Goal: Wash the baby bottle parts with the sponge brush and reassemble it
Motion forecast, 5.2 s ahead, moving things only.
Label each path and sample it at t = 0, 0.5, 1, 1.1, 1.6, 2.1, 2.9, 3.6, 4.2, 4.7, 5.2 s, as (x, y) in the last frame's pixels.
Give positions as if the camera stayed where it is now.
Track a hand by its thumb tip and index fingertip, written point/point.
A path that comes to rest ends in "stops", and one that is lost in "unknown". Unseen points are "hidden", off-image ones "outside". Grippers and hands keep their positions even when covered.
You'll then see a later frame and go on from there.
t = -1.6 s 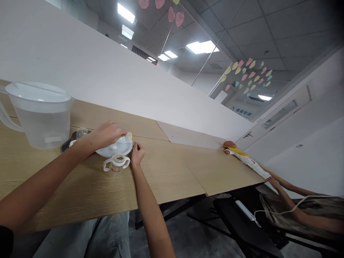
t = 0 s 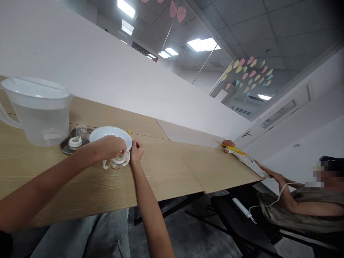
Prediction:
white collar with nipple: (75, 142) (75, 142) (75, 142) (75, 142) (77, 140) (96, 140) (131, 140) (137, 146) stops
left hand: (119, 150)/(116, 156) (118, 147)/(113, 152) (87, 134)/(83, 135) (84, 138)/(79, 137) (82, 134)/(79, 134) unknown
right hand: (134, 141)/(131, 141) (134, 140)/(131, 142) (134, 141)/(131, 142) (134, 140)/(131, 142) (135, 140)/(131, 142) (139, 140)/(134, 142) (129, 146)/(135, 135) (128, 151)/(137, 138) (126, 145)/(137, 137) stops

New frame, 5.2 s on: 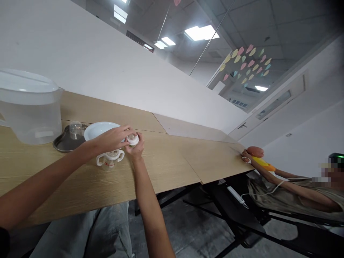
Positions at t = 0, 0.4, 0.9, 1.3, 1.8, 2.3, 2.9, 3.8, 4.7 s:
white collar with nipple: (133, 139) (131, 142) (133, 134) (118, 140) (114, 148) (112, 151) stops
left hand: (130, 141)/(134, 138) (128, 142)/(129, 139) (113, 141)/(114, 131) (110, 161)/(107, 142) (111, 161)/(109, 144) (111, 160)/(109, 146) (111, 161)/(108, 146) (111, 160)/(112, 147) (111, 160)/(112, 149)
right hand: (126, 140)/(135, 133) (124, 140)/(130, 136) (128, 133)/(136, 129) (115, 139)/(118, 135) (115, 146)/(115, 144) (115, 147)/(113, 148) (124, 146)/(121, 152) (125, 147)/(121, 149) (114, 146)/(114, 139)

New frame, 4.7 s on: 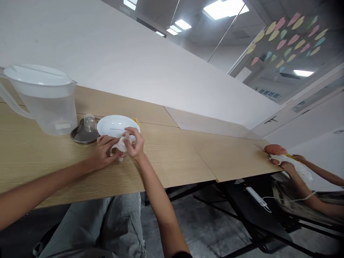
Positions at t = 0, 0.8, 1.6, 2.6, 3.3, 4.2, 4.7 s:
left hand: (121, 152)/(122, 141) (119, 150)/(119, 141) (120, 151)/(118, 137) (121, 153)/(118, 139) (118, 150)/(119, 137) (118, 151)/(119, 137) (89, 125)/(92, 120)
right hand: (124, 139)/(124, 131) (116, 142)/(117, 138) (123, 148)/(118, 134) (125, 148)/(123, 135) (124, 148)/(120, 139) (130, 144)/(126, 127) (149, 133)/(146, 133)

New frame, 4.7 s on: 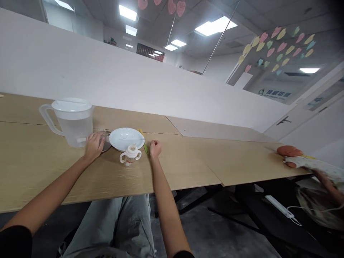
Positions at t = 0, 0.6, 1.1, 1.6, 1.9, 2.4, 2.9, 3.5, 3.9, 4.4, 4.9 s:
clear bottle cap: (102, 135) (102, 135) (104, 137) (103, 136) (122, 137) (134, 145) stops
left hand: (105, 138)/(106, 133) (109, 142)/(106, 134) (107, 139)/(103, 133) (104, 137)/(102, 132) (120, 142)/(120, 133) (130, 149)/(133, 140) (133, 150)/(133, 137) (134, 153)/(131, 141) (133, 153)/(132, 142) stops
right hand: (154, 141)/(151, 142) (148, 144)/(147, 145) (148, 144)/(146, 145) (148, 144)/(146, 145) (148, 144)/(146, 145) (147, 144)/(145, 145) (151, 139)/(149, 139) (136, 150)/(135, 144) stops

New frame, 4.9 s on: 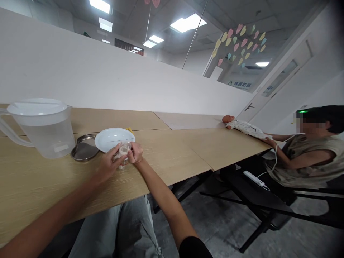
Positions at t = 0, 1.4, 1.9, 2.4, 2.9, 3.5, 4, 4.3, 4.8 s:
clear bottle cap: (125, 147) (127, 148) (129, 147) (139, 139) (137, 136) (134, 132) (139, 131) (141, 129) (140, 128)
right hand: (126, 151)/(125, 147) (124, 152)/(124, 140) (124, 149)/(125, 139) (141, 142)/(144, 132) unknown

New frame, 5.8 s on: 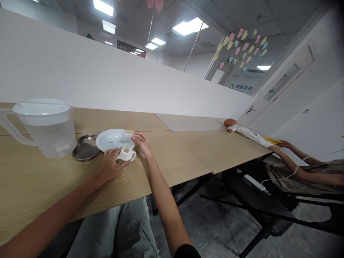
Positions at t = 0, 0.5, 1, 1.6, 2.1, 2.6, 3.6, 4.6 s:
white collar with nipple: (126, 152) (126, 153) (126, 152) (126, 152) (126, 152) (126, 152) (129, 152) (129, 144)
clear bottle cap: (128, 135) (127, 144) (128, 146) (128, 145) (128, 148) (127, 148) (129, 149) (131, 140)
right hand: (132, 137)/(136, 134) (127, 141)/(129, 139) (129, 139)/(125, 144) (132, 137)/(127, 141) (123, 154)/(124, 147) (124, 159)/(120, 143) (134, 156)/(124, 141) (132, 150)/(130, 139)

